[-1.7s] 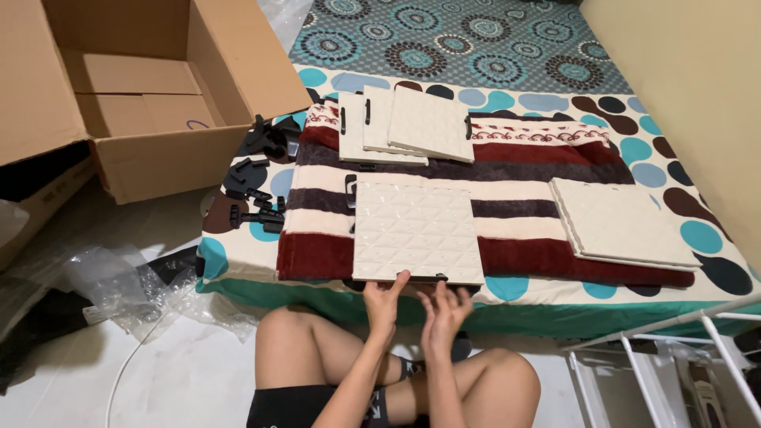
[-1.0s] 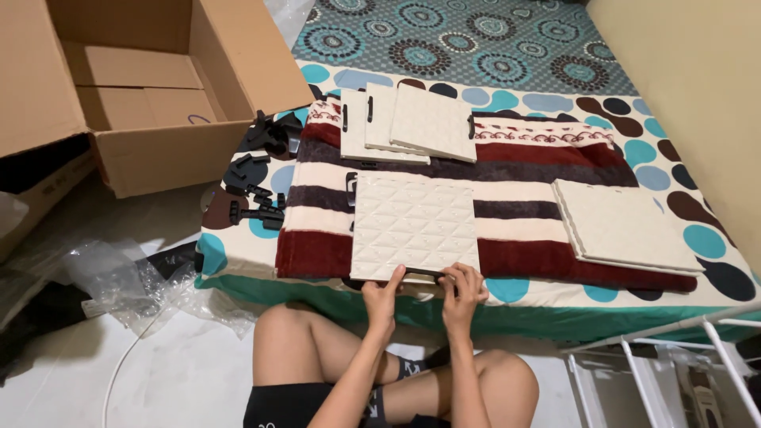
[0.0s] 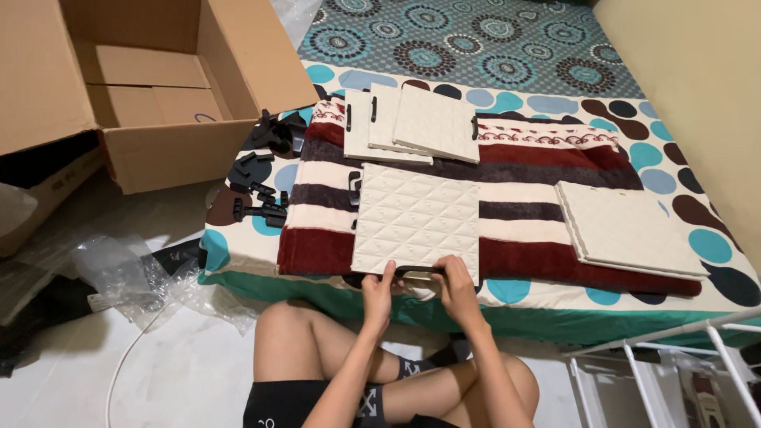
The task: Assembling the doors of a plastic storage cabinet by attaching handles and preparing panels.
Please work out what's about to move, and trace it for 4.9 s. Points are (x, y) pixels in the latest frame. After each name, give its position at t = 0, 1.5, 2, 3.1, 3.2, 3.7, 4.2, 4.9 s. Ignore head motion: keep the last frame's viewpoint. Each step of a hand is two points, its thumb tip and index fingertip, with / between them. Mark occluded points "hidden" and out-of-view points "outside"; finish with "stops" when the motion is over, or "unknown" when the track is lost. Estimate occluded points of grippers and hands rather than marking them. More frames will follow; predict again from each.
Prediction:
white quilted door panel: (417, 222) (426, 201) (425, 200) (420, 213) stops
black plastic handle: (417, 270) (412, 238) (408, 239) (413, 249) (414, 249) (412, 247) (410, 246) (418, 255)
left hand: (390, 262)/(398, 270) (397, 202)/(393, 233) (394, 202)/(390, 225) (399, 227)/(381, 215) (399, 227)/(380, 214) (398, 228)/(378, 216) (394, 228)/(384, 226) (416, 255)/(410, 249)
right hand: (436, 275)/(439, 267) (415, 243)/(418, 231) (411, 248)/(414, 230) (422, 274)/(429, 245) (426, 268)/(428, 244) (428, 264)/(431, 241) (427, 264)/(429, 239) (425, 265)/(429, 246)

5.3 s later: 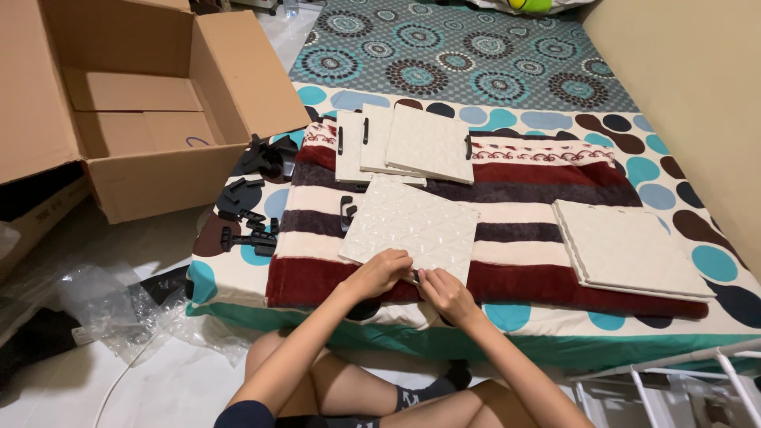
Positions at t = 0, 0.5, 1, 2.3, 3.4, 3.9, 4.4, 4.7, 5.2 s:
white quilted door panel: (413, 232) (415, 228) (424, 214) (457, 267) (413, 308) (479, 121) (478, 145) stops
black plastic handle: (413, 273) (413, 260) (432, 232) hidden (436, 267) (484, 125) (452, 151) stops
left hand: (408, 273)/(405, 268) (398, 273)/(408, 252) (399, 236)/(415, 217) (423, 213)/(428, 195) (385, 290)/(393, 270) (328, 207)/(316, 191) (340, 230)/(330, 221) (339, 233)/(329, 225) (343, 236)/(336, 228)
right hand: (423, 284)/(420, 269) (429, 276)/(430, 260) (451, 253)/(452, 232) (500, 203)/(495, 190) (483, 300)/(470, 278) (518, 147)/(521, 151) (470, 176)/(467, 162) (484, 192)/(491, 161) (578, 236)/(601, 228)

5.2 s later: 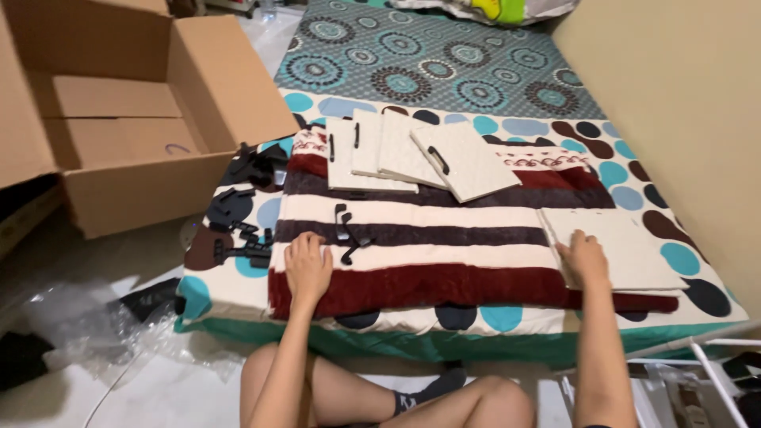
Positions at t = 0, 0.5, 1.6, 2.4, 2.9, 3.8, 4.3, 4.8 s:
white quilted door panel: (612, 247) (644, 264) (426, 262) (428, 260) (435, 251) (422, 254) (416, 263) (416, 265)
black plastic handle: (353, 251) (353, 251) (331, 263) (391, 307) (417, 292) (391, 273) (374, 285) (358, 271)
left hand: (329, 249)/(321, 240) (329, 251)/(323, 244) (347, 265)/(334, 262) (390, 288)/(385, 282) (382, 240)/(372, 234) (383, 236)/(384, 224) (379, 234)/(381, 228) (368, 232)/(374, 227)
right hand: (553, 242)/(573, 234) (626, 257)/(636, 252) (440, 314)/(440, 312) (397, 289)/(388, 290) (426, 283)/(416, 282) (400, 267)/(395, 274) (383, 276)/(377, 281) (366, 266)/(365, 274)

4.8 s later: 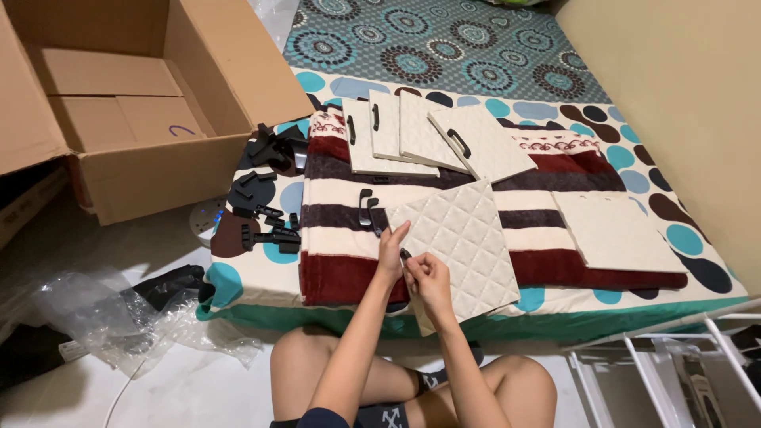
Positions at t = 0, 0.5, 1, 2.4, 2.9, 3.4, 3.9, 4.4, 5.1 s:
white quilted door panel: (454, 256) (454, 247) (452, 250) (450, 248) (453, 246) (450, 244) (449, 241) (446, 242) (437, 212)
black plastic handle: (410, 266) (408, 265) (436, 270) (419, 266) (405, 259) (402, 260) (403, 262) (409, 272) (440, 273)
left hand: (405, 223)/(408, 217) (403, 223)/(410, 220) (400, 222)/(408, 214) (397, 221)/(404, 213) (401, 223)/(406, 220) (397, 224)/(403, 222) (396, 224)/(402, 220) (393, 224)/(396, 214) (388, 264)/(394, 247)
right hand: (409, 259)/(408, 267) (403, 264)/(409, 272) (446, 263)/(438, 274) (424, 258)/(419, 273) (409, 250)/(406, 269) (403, 252)/(403, 262) (402, 252)/(404, 263) (426, 270)/(423, 270) (496, 264)/(503, 254)

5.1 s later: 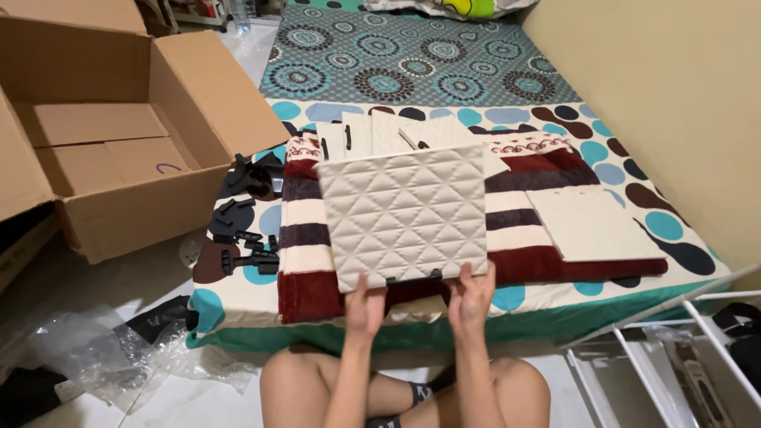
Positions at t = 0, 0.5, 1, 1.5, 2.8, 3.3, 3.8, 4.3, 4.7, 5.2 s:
white quilted door panel: (405, 218) (399, 330) (403, 347) (399, 347) (391, 336) (376, 319) (378, 321) (379, 322) (387, 342) (399, 303)
black plastic handle: (414, 278) (456, 305) (443, 302) (447, 303) (407, 287) (396, 273) (409, 273) (408, 277) (468, 367) hidden
left hand: (361, 274)/(368, 256) (404, 284)/(374, 246) (407, 284)/(380, 280) (406, 290)/(383, 285) (372, 288)/(356, 296) (367, 278)/(348, 288) (372, 277)/(355, 283) (373, 279)/(356, 290) (378, 391)/(377, 389) (373, 400)/(378, 388)
right hand: (466, 263)/(473, 253) (422, 251)/(420, 244) (426, 302)/(440, 286) (438, 300)/(436, 289) (408, 288)/(410, 278) (402, 275)/(393, 266) (399, 279)/(394, 272) (398, 282)/(396, 269) (475, 346)/(463, 294) (487, 292)/(484, 292)

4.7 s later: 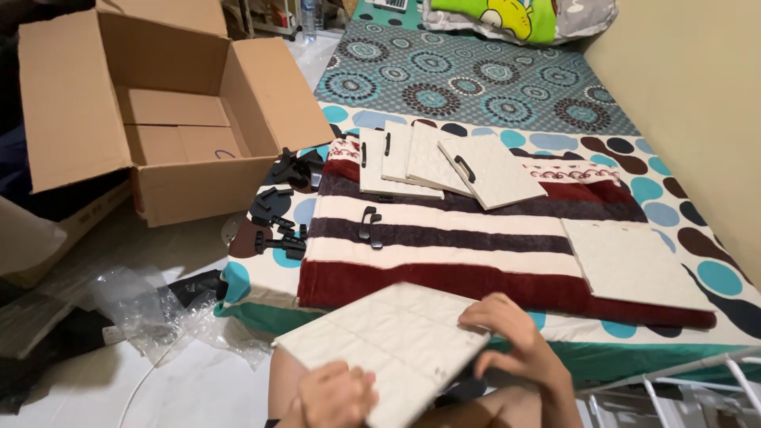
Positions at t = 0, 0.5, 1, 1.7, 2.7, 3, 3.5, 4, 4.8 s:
white quilted door panel: (386, 348) (403, 312) (404, 326) (391, 336) (391, 335) (406, 315) (421, 276) (439, 271) (431, 273)
black plastic handle: (464, 389) hidden hidden (416, 341) (414, 335) (438, 365) hidden hidden (437, 329)
left hand: (371, 395)/(370, 392) (365, 402)/(371, 392) (373, 347)/(345, 309) (420, 364)/(408, 329) (416, 348)/(405, 325) (423, 367)/(417, 342) (417, 378)/(435, 361) (384, 343)/(396, 343) (409, 319)/(395, 300)
right hand: (474, 369)/(470, 314) (491, 315)/(488, 314) (482, 323)/(476, 312) (444, 332)/(451, 324) (426, 337)/(431, 316) (483, 346)/(479, 338) (495, 365)/(490, 360) (518, 344)/(509, 344) (514, 326)/(505, 319)

